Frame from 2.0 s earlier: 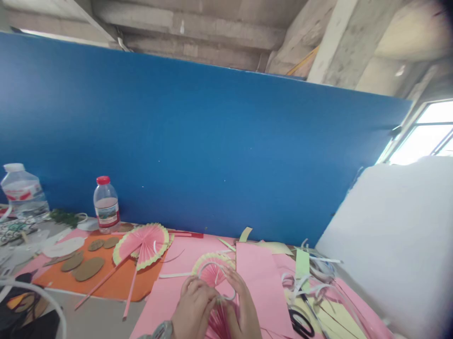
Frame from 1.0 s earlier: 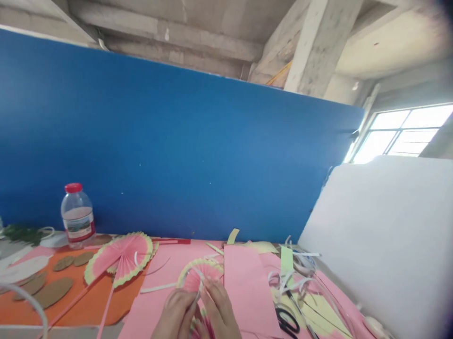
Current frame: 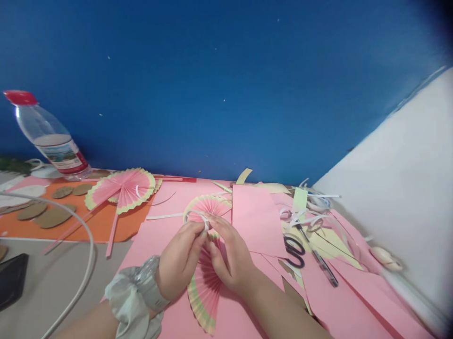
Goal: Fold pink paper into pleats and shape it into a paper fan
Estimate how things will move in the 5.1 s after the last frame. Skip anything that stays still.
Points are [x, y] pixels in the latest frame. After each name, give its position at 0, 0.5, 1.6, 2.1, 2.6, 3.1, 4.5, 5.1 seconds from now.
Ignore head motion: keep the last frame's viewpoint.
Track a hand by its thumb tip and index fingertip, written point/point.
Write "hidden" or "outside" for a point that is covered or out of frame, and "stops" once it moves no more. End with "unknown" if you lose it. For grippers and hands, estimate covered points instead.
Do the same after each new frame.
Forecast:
thin white tape roll: [197, 223] [197, 217] [197, 217] [196, 218] [196, 217] [178, 209] [201, 218] [200, 219]
left hand: [202, 233]/[210, 233] [199, 230]/[208, 228] [200, 230]/[207, 228] [200, 231]/[207, 229] [202, 232]/[206, 226] [190, 214]/[190, 203] [204, 236]/[208, 252] [205, 235]/[209, 250]
right hand: [214, 244]/[207, 220] [213, 244]/[203, 223] [213, 251]/[207, 227] [212, 250]/[206, 225] [212, 249]/[205, 234] [222, 236]/[220, 225] [219, 230]/[218, 238] [225, 227]/[225, 236]

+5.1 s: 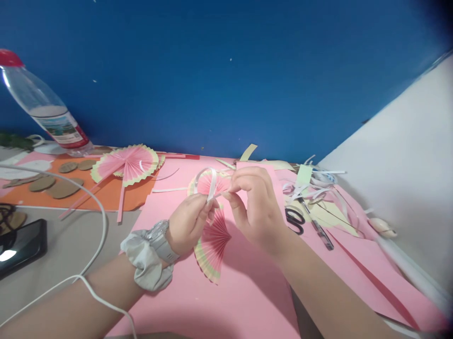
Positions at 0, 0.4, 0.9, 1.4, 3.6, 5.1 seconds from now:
thin white tape roll: [205, 186] [204, 183] [198, 180] [186, 179] [188, 172] [195, 180]
black-handled scissors: [293, 217] [293, 217] [293, 217] [293, 217] [299, 207] [220, 190]
left hand: [210, 202]/[213, 216] [208, 201]/[215, 211] [201, 196]/[206, 210] [192, 191]/[202, 194] [192, 186]/[202, 191] [201, 193]/[206, 201]
right hand: [230, 191]/[230, 196] [237, 188]/[237, 192] [226, 200]/[225, 206] [209, 219]/[213, 224] [305, 208]/[301, 201] [232, 206]/[229, 184]

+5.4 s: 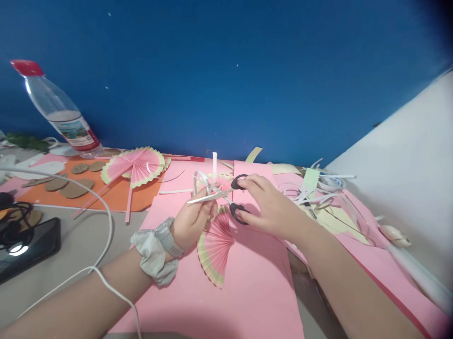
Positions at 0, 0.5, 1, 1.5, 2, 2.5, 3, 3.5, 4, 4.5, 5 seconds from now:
thin white tape roll: [202, 186] [204, 186] [205, 187] [207, 187] [208, 188] [208, 189] [209, 187] [209, 188] [209, 188] [198, 184] [189, 192]
black-handled scissors: [226, 194] [227, 195] [229, 197] [230, 198] [231, 200] [231, 200] [230, 200] [230, 200] [229, 200] [237, 194] [250, 181]
cut strip of white tape: hidden hidden hidden hidden hidden hidden hidden hidden hidden [217, 172] [232, 153]
left hand: [211, 198]/[212, 210] [213, 198]/[216, 212] [214, 199]/[211, 220] [214, 199]/[209, 220] [213, 199]/[206, 218] [213, 199]/[206, 217] [213, 199]/[206, 217] [213, 200]/[207, 219] [213, 200]/[208, 218] [202, 190]/[205, 204] [199, 178]/[196, 190]
right hand: [239, 208]/[234, 188] [237, 207]/[237, 190] [241, 205]/[241, 198] [242, 204]/[244, 201] [241, 206]/[244, 202] [242, 205]/[245, 203] [242, 206]/[245, 204] [241, 208]/[243, 203] [240, 210]/[241, 202] [248, 204]/[247, 192] [262, 195]/[263, 184]

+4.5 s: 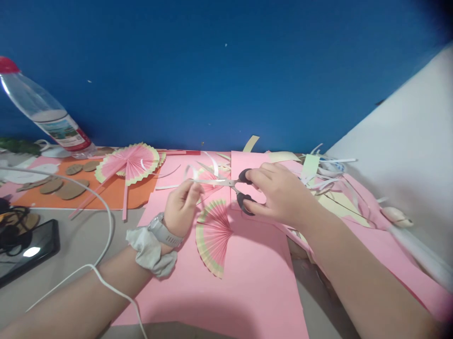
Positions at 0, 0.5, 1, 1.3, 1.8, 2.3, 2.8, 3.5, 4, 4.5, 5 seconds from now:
thin white tape roll: [191, 177] [180, 186] [165, 198] stops
black-handled scissors: [234, 185] [253, 171] [246, 193] [231, 206] [231, 193] [232, 194] [231, 194] [231, 196] [237, 185] [228, 182] [227, 189]
cut strip of white tape: [211, 164] [225, 142] [204, 163] [192, 181] [147, 117] [184, 133] [185, 140] [173, 136] [164, 122] [175, 134] [181, 145]
left hand: [197, 184]/[201, 197] [192, 171]/[191, 184] [192, 164]/[196, 177] [187, 162]/[188, 176] [156, 125]/[152, 130] [198, 181]/[190, 144] [193, 182]/[191, 148] [177, 167]/[177, 143] [198, 175]/[174, 129] [199, 187]/[181, 140] [204, 188]/[189, 149]
right hand: [244, 195]/[244, 183] [258, 184]/[259, 173] [249, 197]/[252, 187] [242, 202]/[242, 195] [240, 200]/[241, 187] [240, 200]/[243, 187] [242, 200]/[242, 186] [244, 200]/[245, 188] [244, 192]/[247, 179] [239, 192]/[244, 178] [241, 192]/[244, 182]

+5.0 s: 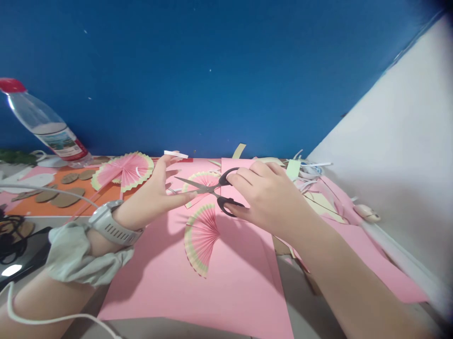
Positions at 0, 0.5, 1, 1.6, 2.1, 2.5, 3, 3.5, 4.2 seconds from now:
black-handled scissors: [212, 189] [214, 191] [230, 183] [238, 192] [241, 198] stops
pleated pink paper with yellow edge: [201, 237] [201, 237] [201, 237] [201, 237] [201, 237] [201, 237] [201, 237] [208, 237] [212, 251]
cut strip of white tape: [176, 154] [177, 154] [171, 144] [188, 143] [209, 162] [217, 168] [248, 151] [247, 155] [238, 167]
left hand: [197, 192]/[183, 158] [195, 191]/[186, 161] [189, 186]/[178, 148] [201, 190]/[196, 144] [206, 208]/[213, 167] [217, 220]/[222, 170] [202, 190]/[192, 142] [193, 220]/[212, 215] [212, 233]/[218, 224]
right hand: [229, 195]/[232, 186] [229, 197]/[231, 188] [240, 188]/[241, 180] [249, 197]/[252, 195] [236, 182]/[234, 185] [237, 170]/[241, 181] [281, 150]/[284, 172] [285, 152]/[286, 175] [276, 160]/[278, 182]

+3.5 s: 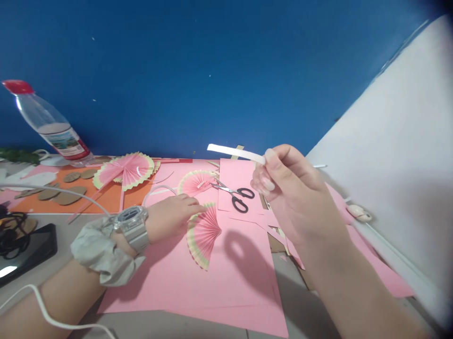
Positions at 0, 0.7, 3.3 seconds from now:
pleated pink paper with yellow edge: [203, 234] [207, 247] [199, 223]
cut strip of white tape: [236, 153] [227, 163] [184, 196]
left hand: [189, 218]/[208, 213] [207, 230]/[213, 222] [204, 210]/[202, 206]
right hand: [269, 149]/[271, 170] [261, 157]/[263, 177] [212, 220]/[208, 212]

